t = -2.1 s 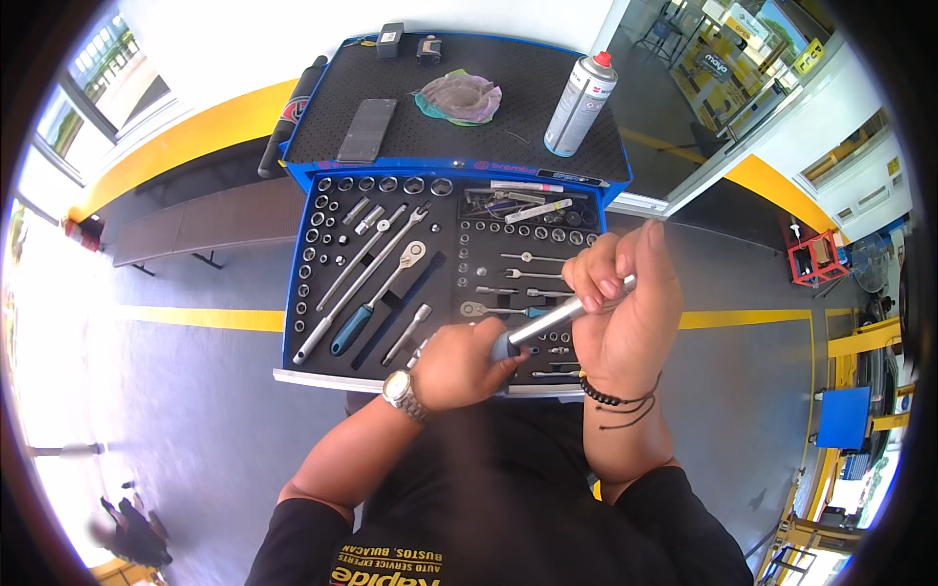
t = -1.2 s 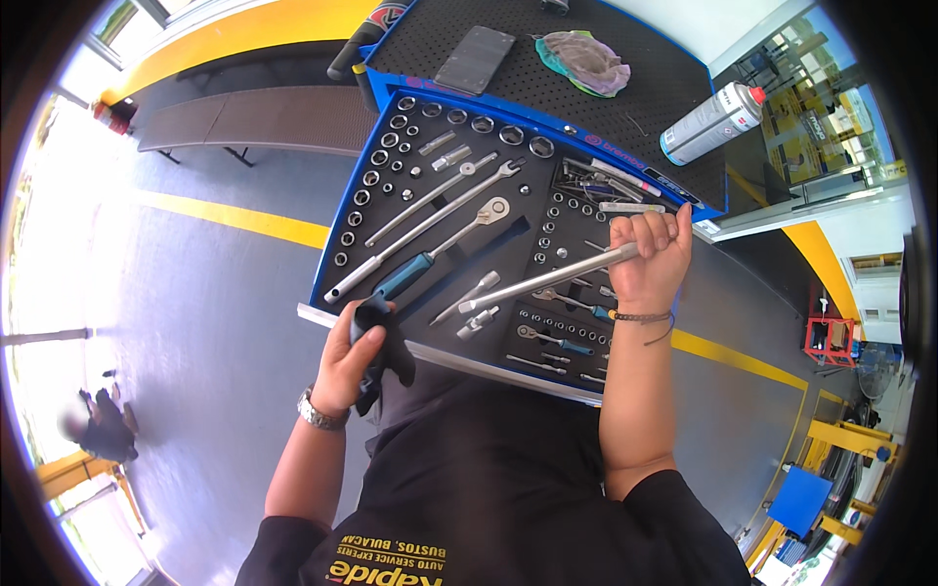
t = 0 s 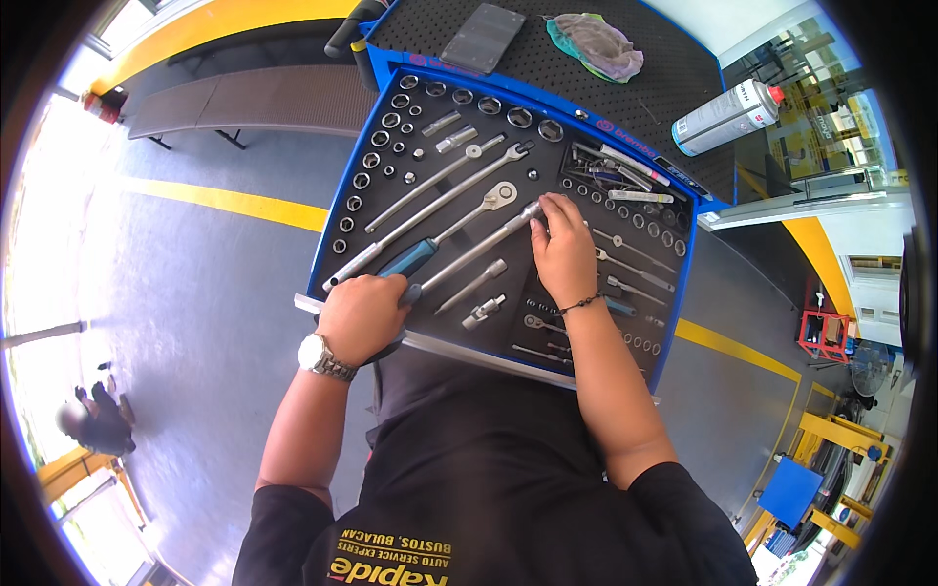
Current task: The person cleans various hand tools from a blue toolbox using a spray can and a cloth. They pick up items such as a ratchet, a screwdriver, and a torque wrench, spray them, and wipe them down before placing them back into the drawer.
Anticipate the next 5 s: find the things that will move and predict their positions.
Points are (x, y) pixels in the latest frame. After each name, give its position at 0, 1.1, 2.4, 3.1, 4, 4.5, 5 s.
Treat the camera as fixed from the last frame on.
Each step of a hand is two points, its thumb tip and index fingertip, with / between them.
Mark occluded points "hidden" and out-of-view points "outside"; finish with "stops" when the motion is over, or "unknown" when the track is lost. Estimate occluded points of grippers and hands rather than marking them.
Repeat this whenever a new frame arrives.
long chrome extension bar: (476, 252) (470, 290) stops
chrome breaker bar: (425, 212) (425, 212) (692, 251) (564, 407) (491, 296) (491, 356) (547, 407)
black and blue-grey cloth: (384, 343) (352, 303) (344, 296) (441, 349) (395, 174) (425, 319) (474, 425)
left hand: (405, 307)/(391, 302) (352, 280)/(350, 273) (280, 276)/(328, 241) (395, 258)/(482, 223) (327, 116)/(376, 134) (288, 202)/(465, 133) (326, 223)/(579, 377)
right hand: (537, 220)/(541, 202) (491, 206)/(492, 189) (709, 252)/(667, 249) (626, 436)/(618, 444) (568, 394)/(578, 351) (563, 452)/(529, 416) (609, 461)/(556, 457)

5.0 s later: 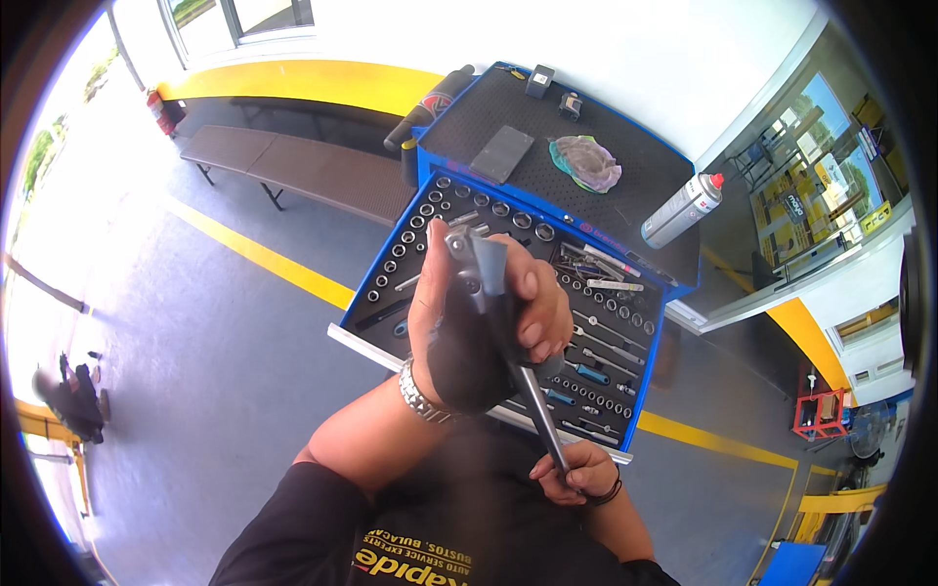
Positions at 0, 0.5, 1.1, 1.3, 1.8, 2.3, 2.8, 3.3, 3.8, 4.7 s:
chrome breaker bar: (516, 366) (514, 387) (552, 362) (559, 370) (561, 380) (547, 352) (499, 313) (538, 243) (644, 382) (535, 367)
black and blue-grey cloth: (472, 330) (463, 350) (557, 296) (559, 299) (567, 287) (525, 323) (457, 224) (563, 340) (545, 391) (490, 394)
left hand: (419, 226)/(521, 288) (481, 238)/(502, 324) (543, 296)/(574, 253) (584, 332)/(569, 201) (595, 309)/(592, 225) (478, 258)/(568, 215) (409, 156)/(472, 130) (572, 324)/(572, 312) (533, 399)/(548, 375) (488, 403)/(482, 388)
right hand: (577, 477)/(530, 475) (572, 482)/(528, 484) (569, 456)/(526, 452) (559, 447)/(535, 445) (553, 443)/(530, 454) (548, 442)/(526, 454) (560, 448)/(528, 446) (644, 421)/(622, 364) (752, 354)/(720, 322) (610, 315)/(588, 308)

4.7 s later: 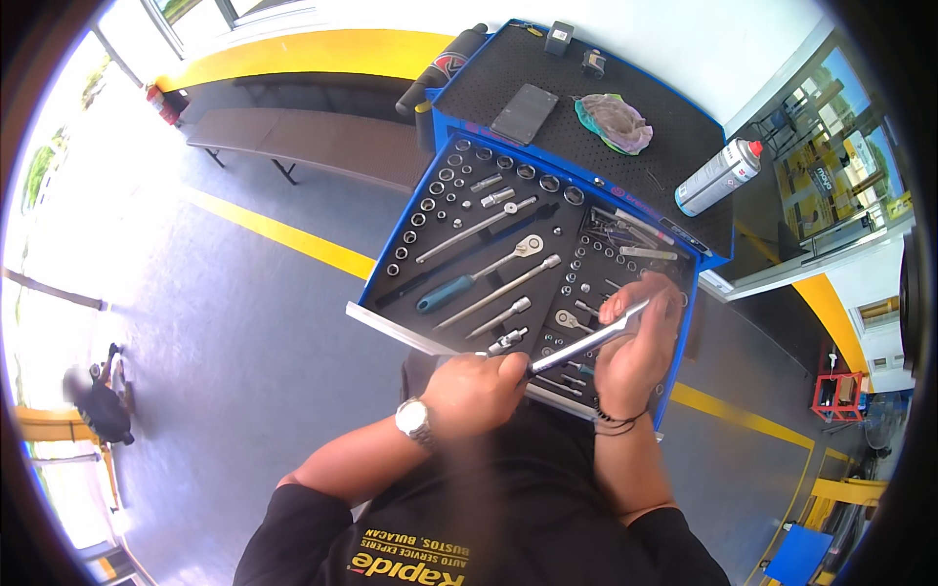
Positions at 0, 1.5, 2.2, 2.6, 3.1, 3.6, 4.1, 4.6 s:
chrome breaker bar: (575, 349) (482, 246) (468, 254) stops
chrome sliding T-handle: (475, 229) (475, 229) (475, 229) (475, 229) (475, 229) (475, 229) (473, 231) (498, 191)
black and blue-grey cloth: (523, 374) (398, 300) (356, 294) (366, 301) (367, 297) (367, 289) (362, 291) (348, 277)
left hand: (521, 383)/(515, 367) (396, 304)/(410, 282) (375, 266)/(363, 264) (391, 309)/(369, 252) (395, 303)/(362, 260) (394, 285)/(364, 262) (362, 281)/(343, 271) (293, 279)/(337, 250)
right hand: (657, 294)/(632, 284) (545, 229)/(551, 211) (543, 231)/(548, 211) (543, 234)/(547, 216) (533, 239)/(548, 217) (520, 234)/(539, 209) (475, 220)/(476, 220) (507, 194)/(515, 189)

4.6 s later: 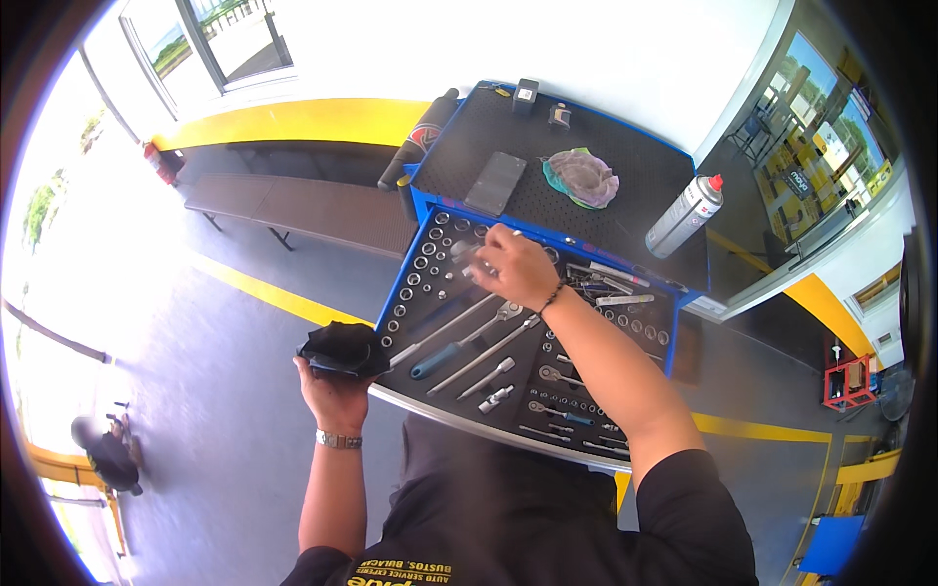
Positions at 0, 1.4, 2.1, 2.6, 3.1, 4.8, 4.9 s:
chrome sliding T-handle: (469, 268) (590, 419) (597, 386) (557, 416) (545, 348) (585, 377) (591, 380)
black and blue-grey cloth: (344, 352) (518, 308) (530, 348) (489, 346) (542, 384) (521, 396) (524, 398)
left hand: (296, 355)/(332, 327) (488, 306)/(524, 274) (526, 298)/(547, 252) (443, 287)/(483, 283) (533, 355)/(549, 337) (523, 404)/(506, 401) (526, 408)/(508, 404)
right hand: (481, 266)/(487, 261) (583, 447)/(577, 425) (598, 446)/(588, 435) (569, 458)/(573, 440) (562, 432)/(553, 429) (621, 353)/(612, 351) (624, 357)/(616, 353)

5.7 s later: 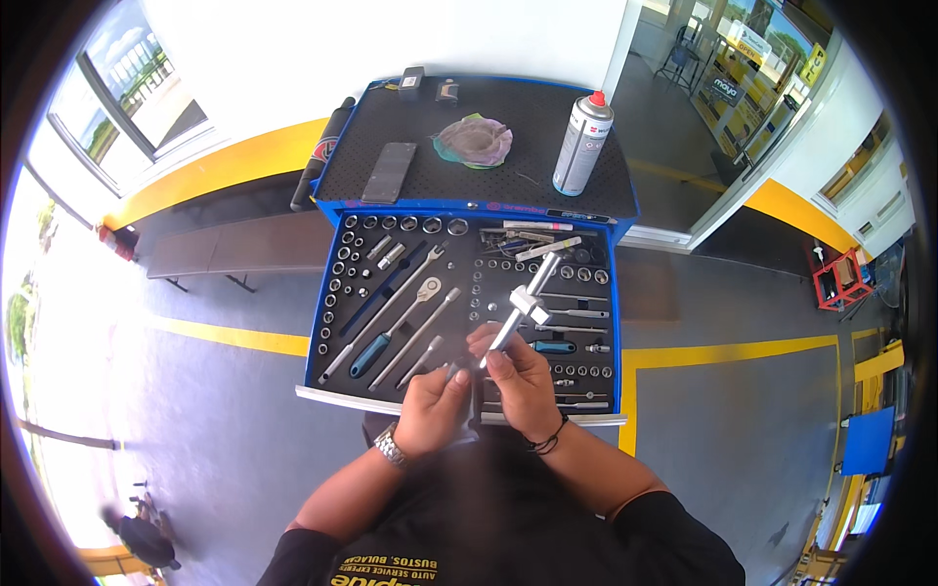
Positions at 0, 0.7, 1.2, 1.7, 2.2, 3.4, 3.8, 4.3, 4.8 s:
chrome sliding T-handle: (517, 314) (538, 314) (412, 361) (401, 319) (378, 289) stops
black and blue-grey cloth: (466, 407) (429, 339) (379, 329) (342, 342) (371, 336) (335, 358) (351, 368) (372, 380) (395, 392)
left hand: (462, 374)/(467, 390) (381, 320)/(434, 298) (351, 311)/(369, 304) (337, 328)/(340, 311) (377, 331)/(373, 329) (334, 358)/(345, 334) (339, 363)/(347, 337) (338, 365)/(345, 336) (392, 394)/(393, 378)
right hand: (496, 356)/(476, 345) (549, 320)/(507, 316) (443, 398)/(449, 398) (445, 370)/(443, 375) (434, 326)/(440, 323) (411, 272)/(418, 251) (411, 273)/(422, 257) (405, 273)/(420, 261) (540, 379)/(538, 368)

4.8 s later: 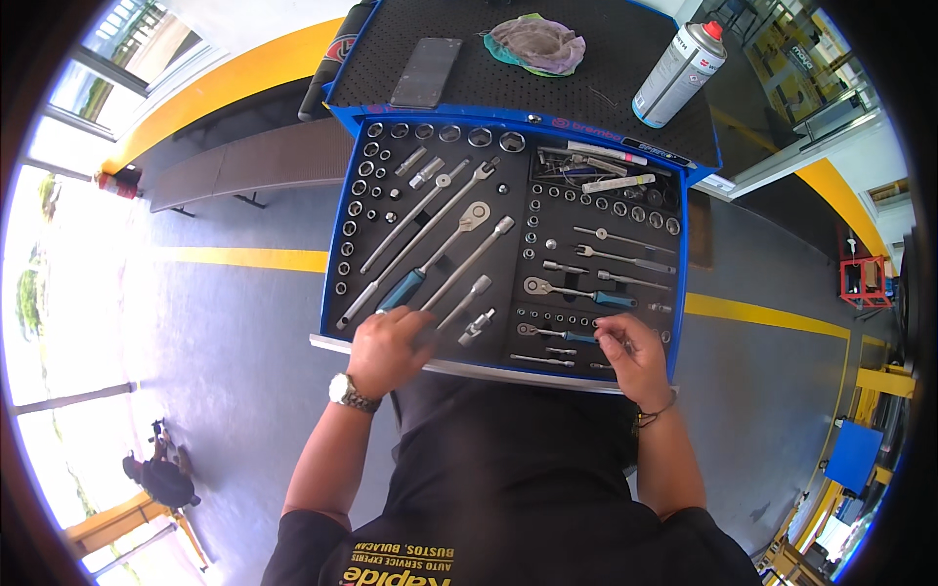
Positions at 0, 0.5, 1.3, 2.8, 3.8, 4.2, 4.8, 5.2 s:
chrome universal joint: (476, 325) (482, 317) (574, 443) (568, 492) (540, 417) (477, 327) stops
black and blue-grey cloth: (427, 337) (441, 365) (486, 446) (448, 421) (496, 433) (464, 347) (459, 339) (454, 328)
left hand: (423, 338)/(425, 320) (482, 340)/(456, 323) (532, 472)/(533, 423) (511, 492)/(516, 521) (514, 438)/(520, 401) (462, 359)/(463, 333) (457, 351)/(454, 324) (462, 341)/(442, 322)
right hand: (599, 338)/(597, 323) (588, 356)/(592, 353) (597, 436)/(589, 412) (564, 489)/(585, 498) (546, 431)/(544, 395) (525, 364)/(522, 337) (488, 366)/(490, 326) (477, 368)/(486, 319)

